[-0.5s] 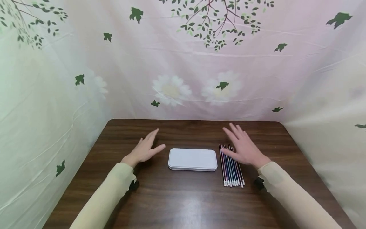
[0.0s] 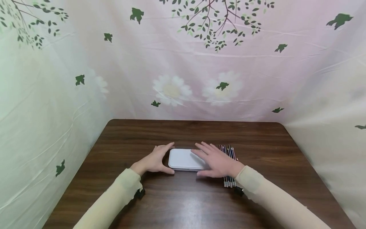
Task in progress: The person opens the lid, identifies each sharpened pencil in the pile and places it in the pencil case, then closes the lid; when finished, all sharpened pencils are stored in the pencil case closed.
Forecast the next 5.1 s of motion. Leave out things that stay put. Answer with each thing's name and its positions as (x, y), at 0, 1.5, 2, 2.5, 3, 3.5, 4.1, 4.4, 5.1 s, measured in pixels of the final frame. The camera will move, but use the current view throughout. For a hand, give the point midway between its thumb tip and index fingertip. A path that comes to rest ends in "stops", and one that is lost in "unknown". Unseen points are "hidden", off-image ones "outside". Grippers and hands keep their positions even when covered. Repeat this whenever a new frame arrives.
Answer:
white pencil case lid: (191, 158) (192, 158) (193, 156) (193, 153) (193, 144) (193, 139) stops
right hand: (197, 162) (196, 163) (198, 162) (206, 159) (215, 144) (215, 136) (216, 139) (216, 140) (232, 148)

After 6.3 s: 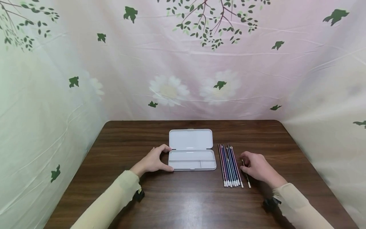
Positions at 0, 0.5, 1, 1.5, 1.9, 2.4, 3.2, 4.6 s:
short black pencil: (246, 173) (251, 172) (248, 163) (231, 158) (215, 158) (196, 160) (185, 167) (185, 167)
right hand: (245, 164) (249, 164) (245, 160) (229, 158) (211, 159) (192, 161) (186, 164) (239, 163)

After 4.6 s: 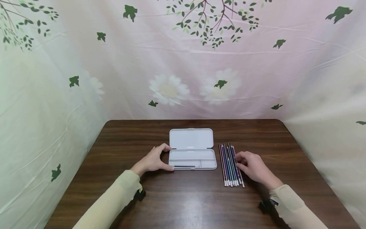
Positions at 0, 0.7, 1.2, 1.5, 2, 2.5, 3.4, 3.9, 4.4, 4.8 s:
pink striped pencil: (238, 167) (241, 166) (244, 165) (245, 162) (236, 154) (221, 154) (199, 155) (192, 159) stops
right hand: (240, 163) (243, 163) (246, 163) (248, 159) (240, 155) (222, 154) (199, 156) (195, 157) (216, 152) (232, 157)

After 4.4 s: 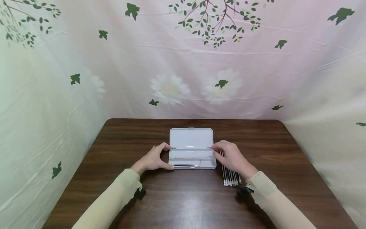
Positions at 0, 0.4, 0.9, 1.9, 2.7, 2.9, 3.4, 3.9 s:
dark navy pencil: (236, 165) (236, 165) (236, 165) (242, 164) (239, 157) (236, 156) (222, 151) (204, 151)
right hand: (216, 152) (232, 156) (238, 162) (245, 163) (243, 158) (239, 156) (222, 152) (203, 152)

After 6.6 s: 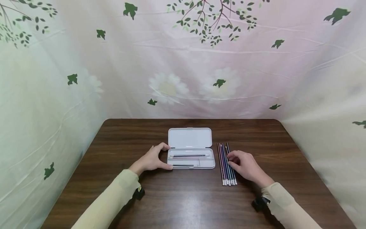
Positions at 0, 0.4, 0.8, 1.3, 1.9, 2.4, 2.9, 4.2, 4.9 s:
blue striped pencil: (230, 165) (230, 165) (230, 165) (231, 166) (231, 165) (234, 160) (236, 153) (203, 150) (190, 150)
long black pencil: (232, 164) (232, 164) (233, 164) (235, 166) (236, 166) (239, 163) (240, 159) stops
right hand: (232, 161) (231, 161) (231, 162) (233, 161) (233, 160) (234, 155) (234, 147) (201, 151) (191, 148)

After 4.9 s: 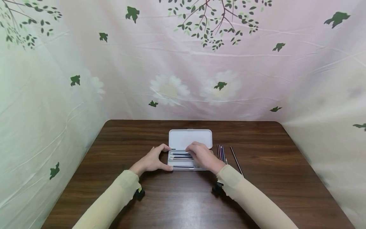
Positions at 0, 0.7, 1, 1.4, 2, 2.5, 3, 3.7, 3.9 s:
short teal pencil: (229, 175) (229, 175) (229, 175) (229, 175) (230, 172) (233, 173) (236, 169) (220, 162) (213, 160)
right hand: (191, 153) (219, 156) (226, 160) (228, 162) (232, 164) (234, 165) (236, 164) (216, 159) (209, 158)

